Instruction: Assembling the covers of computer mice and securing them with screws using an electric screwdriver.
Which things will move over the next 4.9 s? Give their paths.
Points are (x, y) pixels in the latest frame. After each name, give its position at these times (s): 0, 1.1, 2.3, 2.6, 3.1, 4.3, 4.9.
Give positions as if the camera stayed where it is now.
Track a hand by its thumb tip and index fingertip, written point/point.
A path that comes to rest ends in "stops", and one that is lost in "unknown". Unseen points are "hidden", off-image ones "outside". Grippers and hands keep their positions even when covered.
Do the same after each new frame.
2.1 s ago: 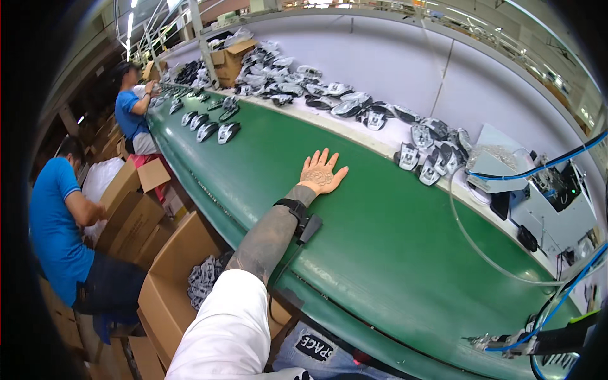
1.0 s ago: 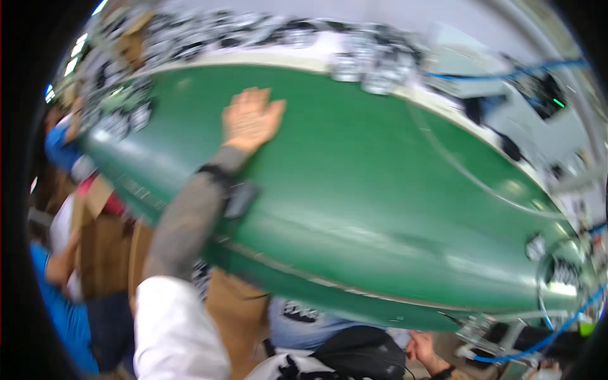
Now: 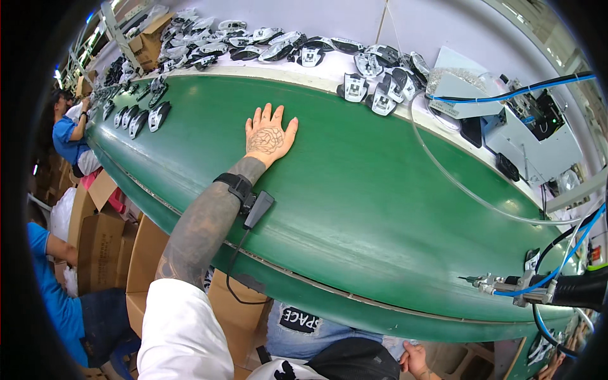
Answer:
left hand: (296, 123)/(280, 107) (298, 125)/(282, 109) (304, 128)/(289, 112) (304, 129)/(289, 112) (323, 138)/(314, 117) (353, 163)/(351, 150) (359, 163)/(357, 150)

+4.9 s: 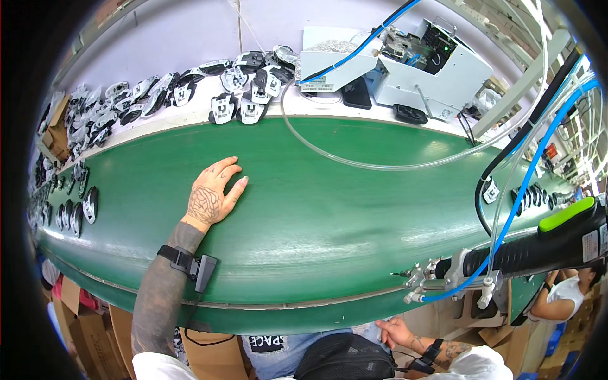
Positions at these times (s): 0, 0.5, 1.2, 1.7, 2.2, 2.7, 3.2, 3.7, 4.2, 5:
left hand: (243, 182)/(237, 170) (255, 181)/(246, 171) unknown

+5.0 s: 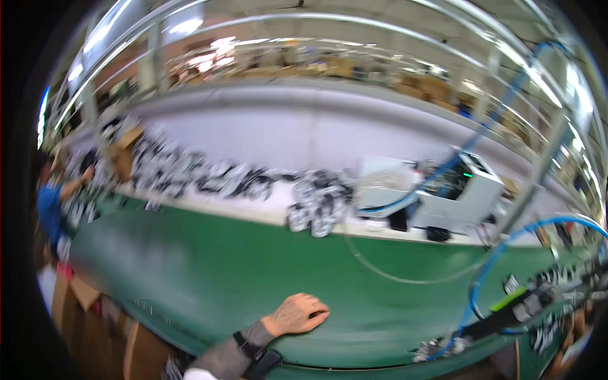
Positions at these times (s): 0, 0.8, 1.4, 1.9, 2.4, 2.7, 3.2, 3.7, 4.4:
left hand: (327, 316)/(325, 312) (335, 303)/(333, 299) (337, 307)/(335, 302) (338, 308)/(337, 303) (335, 303)/(336, 298) (332, 289)/(337, 278) (326, 283)/(334, 268) (327, 295)/(333, 279) (331, 305)/(335, 301)

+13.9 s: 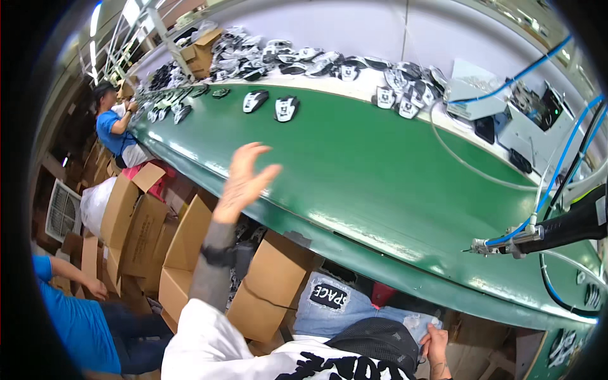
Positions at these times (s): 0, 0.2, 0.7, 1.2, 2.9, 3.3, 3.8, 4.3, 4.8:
black and green electric screwdriver: (575, 226) (575, 226) (575, 226) (575, 226) (575, 226) (571, 164) (552, 138) (536, 117) (532, 119)
black and white computer mouse: (286, 107) (286, 107) hidden hidden hidden hidden (427, 188) (415, 177) (427, 190)
left hand: (274, 172)/(265, 152) (371, 179)/(372, 149) (394, 184)/(399, 164) (394, 191)/(398, 170) unknown
right hand: (431, 323)/(423, 342) (429, 324)/(423, 341) (428, 317)/(413, 335) (426, 315)/(414, 330) (537, 302)/(547, 294) (564, 170)/(595, 160) (548, 123)/(571, 108) (529, 100)/(557, 89) (526, 116)/(552, 104)

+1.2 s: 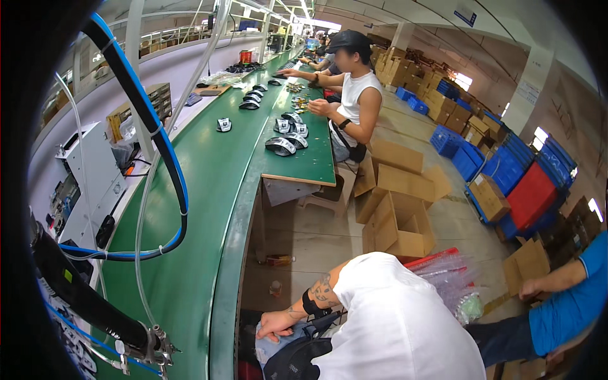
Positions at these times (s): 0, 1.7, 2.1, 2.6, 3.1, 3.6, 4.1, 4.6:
black and green electric screwdriver: (71, 285) (71, 285) (60, 292) (55, 283) hidden hidden hidden hidden
right hand: (260, 336)/(279, 340) (180, 343)/(169, 322) (67, 311)/(45, 247) unknown

